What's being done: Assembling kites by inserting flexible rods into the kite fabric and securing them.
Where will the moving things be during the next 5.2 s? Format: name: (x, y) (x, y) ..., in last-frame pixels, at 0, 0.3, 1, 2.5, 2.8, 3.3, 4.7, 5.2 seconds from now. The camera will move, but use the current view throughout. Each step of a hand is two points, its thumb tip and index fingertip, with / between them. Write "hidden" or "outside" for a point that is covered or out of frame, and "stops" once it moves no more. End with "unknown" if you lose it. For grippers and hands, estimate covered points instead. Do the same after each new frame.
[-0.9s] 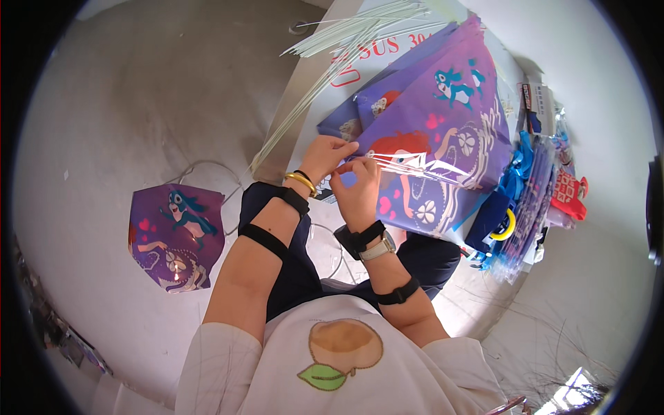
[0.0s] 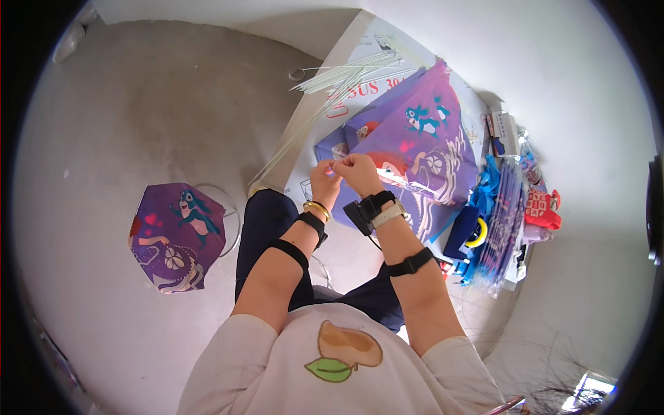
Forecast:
purple mermaid-print kite: (420, 154) (426, 155) (421, 153) (422, 159) (424, 160) (432, 166) (444, 173) (499, 194)
left hand: (347, 172)/(342, 165) (351, 168)/(343, 167) (344, 164)/(342, 165) (339, 174)/(340, 170) (341, 169)/(340, 172) (360, 179)/(352, 176) (378, 167)/(370, 169) (419, 188)/(422, 187)
right hand: (335, 167)/(339, 170) (339, 156)/(343, 160) (343, 159)/(348, 167) (350, 171)/(357, 177) (350, 172)/(357, 178) (379, 174)/(372, 183) (366, 179)/(372, 165) (381, 173)/(377, 168)

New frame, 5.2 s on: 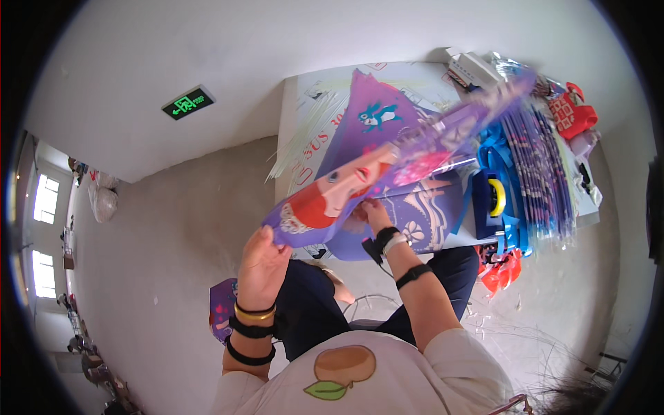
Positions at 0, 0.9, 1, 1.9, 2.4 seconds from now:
purple mermaid-print kite: (394, 161) (637, 285) hidden (376, 85) (290, 89)
left hand: (268, 227)/(278, 223) (490, 388)/(492, 384) (498, 397)/(501, 394) (267, 339)/(272, 340) (260, 331)/(261, 322)
right hand: (361, 202)/(358, 199) (513, 391)/(538, 385) (505, 402)/(540, 399) (495, 218)/(496, 215) (489, 218)/(489, 218)

